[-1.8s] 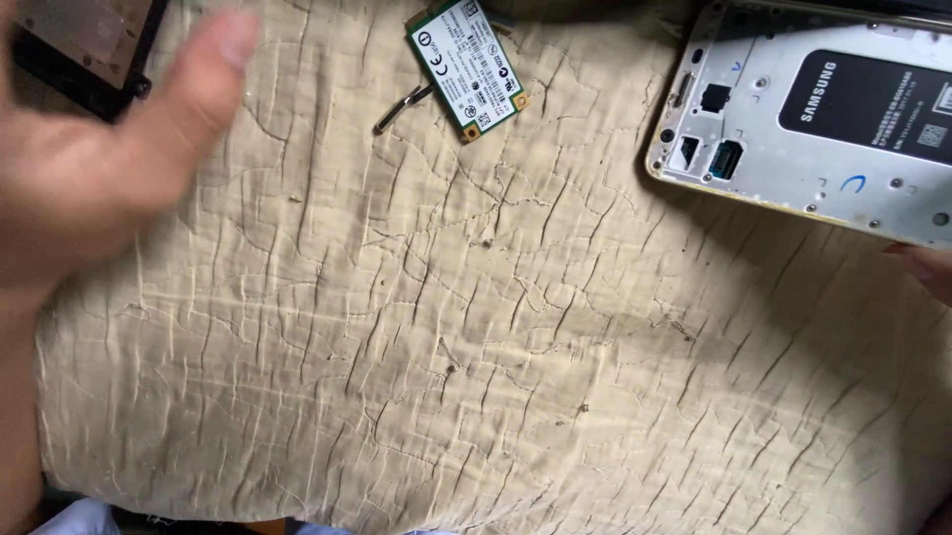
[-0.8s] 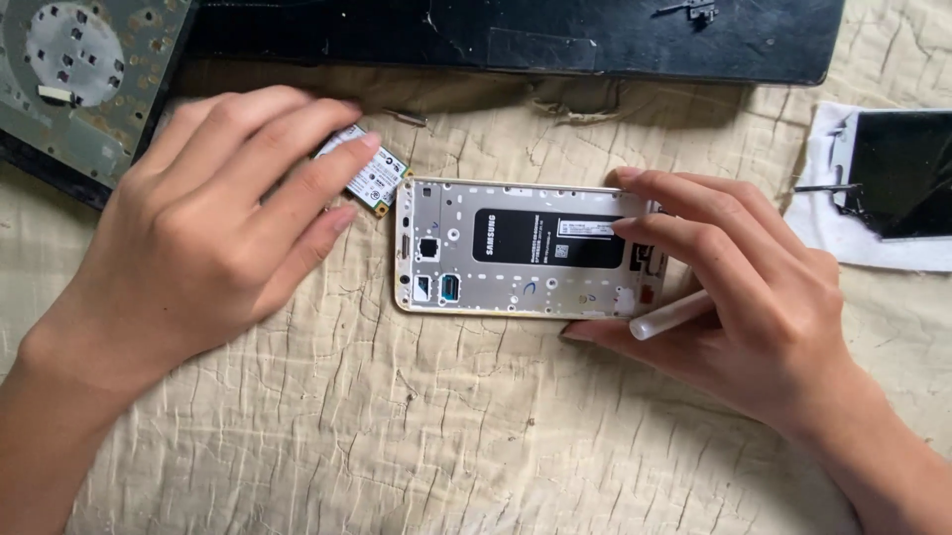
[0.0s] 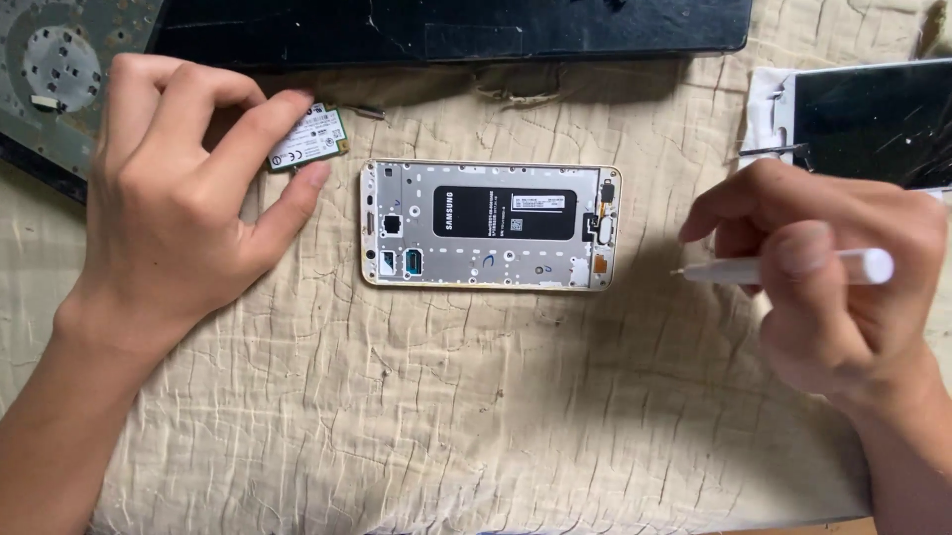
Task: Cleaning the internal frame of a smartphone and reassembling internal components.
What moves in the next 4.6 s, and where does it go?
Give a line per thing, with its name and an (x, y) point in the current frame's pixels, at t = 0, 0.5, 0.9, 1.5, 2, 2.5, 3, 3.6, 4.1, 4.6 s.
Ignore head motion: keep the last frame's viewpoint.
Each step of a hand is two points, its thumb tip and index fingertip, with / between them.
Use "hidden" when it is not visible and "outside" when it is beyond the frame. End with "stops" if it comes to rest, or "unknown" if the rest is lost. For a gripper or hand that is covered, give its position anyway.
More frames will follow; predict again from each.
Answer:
green wireless card with white label: (303, 137) (303, 129) (301, 121) (304, 119) (305, 125) (294, 126) (293, 118) stops
white precision screwdriver: (781, 269) (704, 280) (687, 282) (680, 287) (678, 287) (662, 291) (650, 295) (566, 289) (514, 286) (539, 303)
small dark screwdriver bit: hidden (306, 185) (308, 185) (321, 180) (295, 182) (289, 169) (283, 155) stops
left hand: (326, 151)/(295, 103) (331, 171)/(291, 172) (329, 187)/(300, 152) (322, 158)/(306, 173) (294, 164)/(275, 163) (315, 185)/(273, 189) (405, 311)/(429, 237) (400, 297)/(424, 232) (401, 296)/(427, 227) (402, 295)/(433, 222)
right hand: (793, 223)/(694, 243) (620, 271)/(670, 282) (605, 273)/(656, 284) (593, 276)/(654, 287) (593, 280)/(660, 299) (594, 281)/(646, 250) (602, 263)/(615, 214) (589, 283)/(589, 242) (598, 292)/(548, 268) (558, 338)/(496, 334)

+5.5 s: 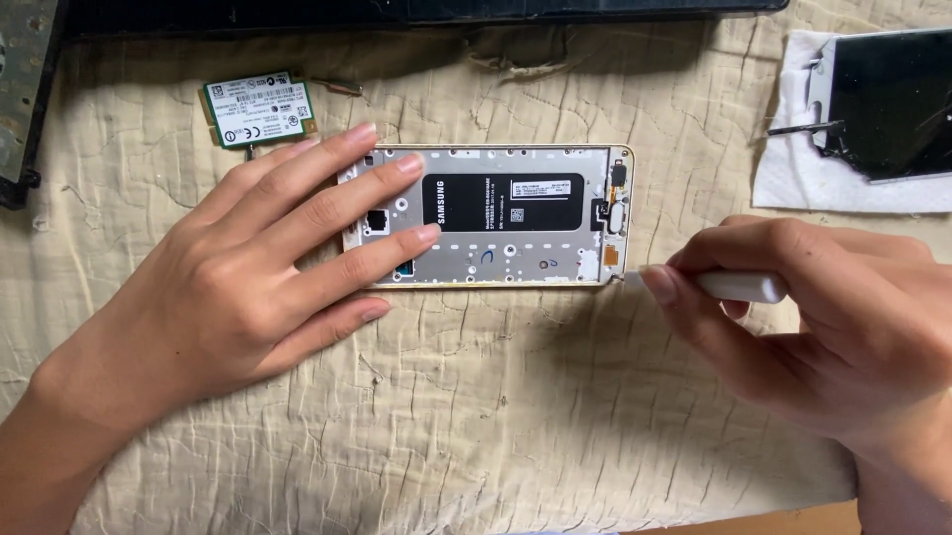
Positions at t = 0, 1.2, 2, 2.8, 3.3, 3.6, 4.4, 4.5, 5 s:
white precision screwdriver: (705, 284) (659, 283) (703, 282) (687, 296) (695, 294) (632, 293) (702, 338) (712, 344) (710, 288)
right hand: (659, 253)/(697, 270) (681, 281)/(641, 222) (651, 268)/(646, 231) (667, 266)/(647, 237) (677, 298)/(651, 233) (637, 284)/(628, 251) (627, 302)/(636, 260) (633, 289)/(643, 263) (658, 252)/(669, 246)

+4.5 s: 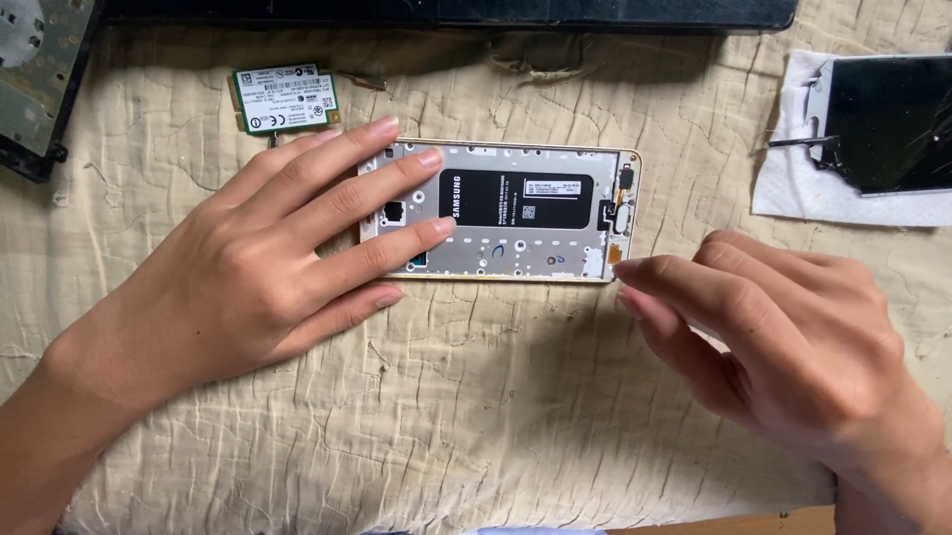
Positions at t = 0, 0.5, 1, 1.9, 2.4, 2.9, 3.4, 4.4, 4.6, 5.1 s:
white precision screwdriver: (711, 340) (710, 288) (635, 280) (692, 298) (702, 304) (709, 295) (713, 305) (775, 277) (680, 307) (659, 311)
right hand: (637, 287)/(648, 263) (662, 253)/(672, 248) (651, 267)/(648, 233) (659, 278)/(649, 254) (668, 279)/(655, 251) (654, 302)/(680, 241) (654, 278)/(662, 253) (705, 276)/(698, 253) (663, 275)/(641, 275) (654, 292)/(626, 260)

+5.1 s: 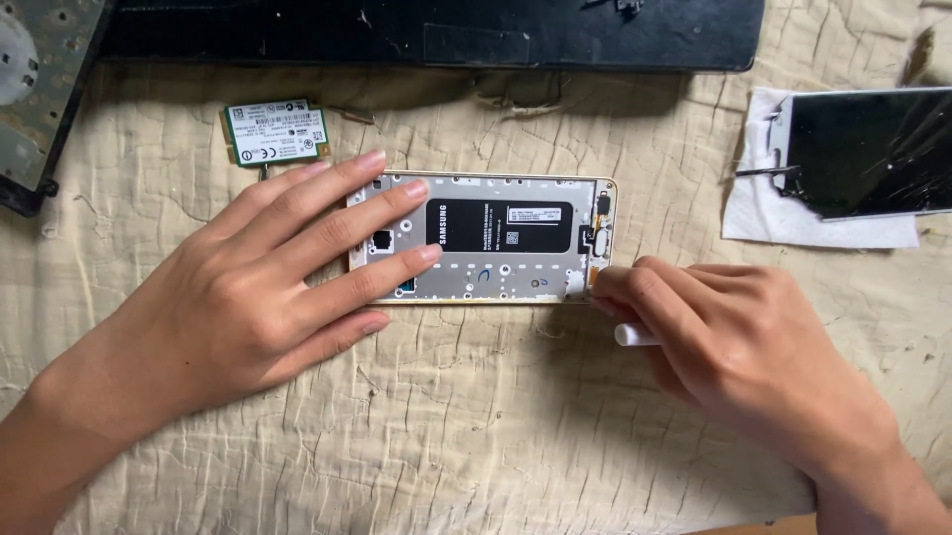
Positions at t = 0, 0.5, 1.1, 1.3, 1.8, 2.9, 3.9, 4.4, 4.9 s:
Samsung smartphone frame: (482, 238) (482, 238) (482, 238) (482, 238) (482, 238) (480, 240) (481, 237) (476, 237) (470, 254)
white precision screwdriver: (637, 333) (614, 326) (698, 283) (742, 272) (695, 319) (653, 329) (588, 286) (587, 288) (624, 298)
left hand: (389, 316)/(429, 250) (385, 320)/(425, 253) (388, 318)/(428, 252) (389, 317)/(428, 252) (393, 315)/(429, 248) (414, 315)/(387, 237) (421, 316)/(374, 208) (413, 325)/(371, 206) (400, 363)/(327, 287)
right hand: (632, 314)/(604, 285) (614, 295)/(604, 280) (704, 263)/(692, 242) (721, 236)/(708, 240) (610, 306)/(656, 305) (577, 305)/(592, 317) (594, 288)/(608, 303) (599, 298)/(617, 292) (591, 312)/(611, 276)

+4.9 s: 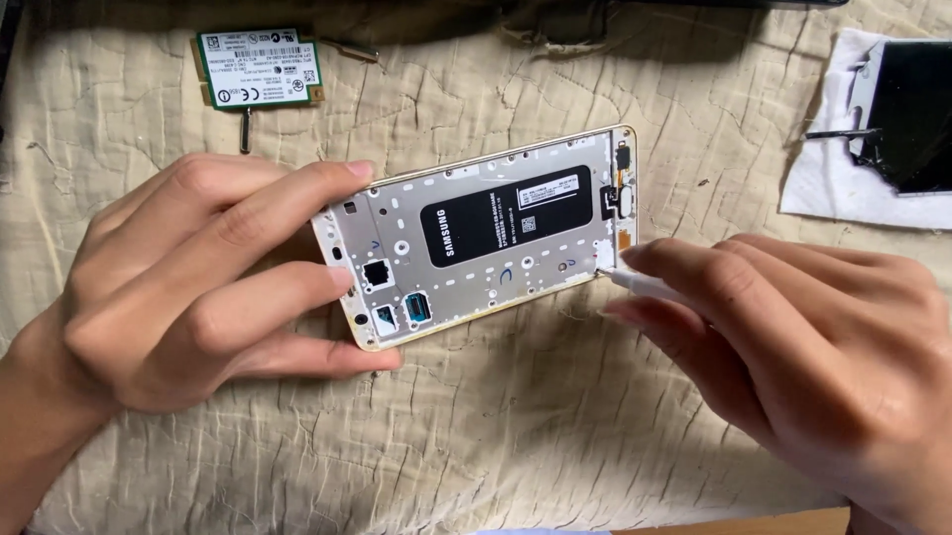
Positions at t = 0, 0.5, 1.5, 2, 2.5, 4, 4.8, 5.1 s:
Samsung smartphone frame: (485, 235) (484, 234) (482, 233) (480, 233) (485, 236) (494, 210) (499, 223) (478, 274)
white precision screwdriver: (662, 290) (691, 307) (688, 312) (684, 302) (702, 322) (624, 315) hidden hidden
left hand: (402, 353)/(317, 269) (403, 349)/(305, 255) (403, 343)/(310, 255) (402, 338)/(313, 249) (405, 340)/(314, 249) (402, 279)/(368, 192) (382, 291)/(386, 199) (351, 315)/(383, 218)
right hand: (621, 305)/(648, 264) (646, 286)/(652, 229) (640, 290)/(647, 247) (631, 315)/(673, 291) (653, 291)/(654, 288) (608, 276)/(601, 248) (589, 310)/(579, 315) (560, 466)/(548, 433)

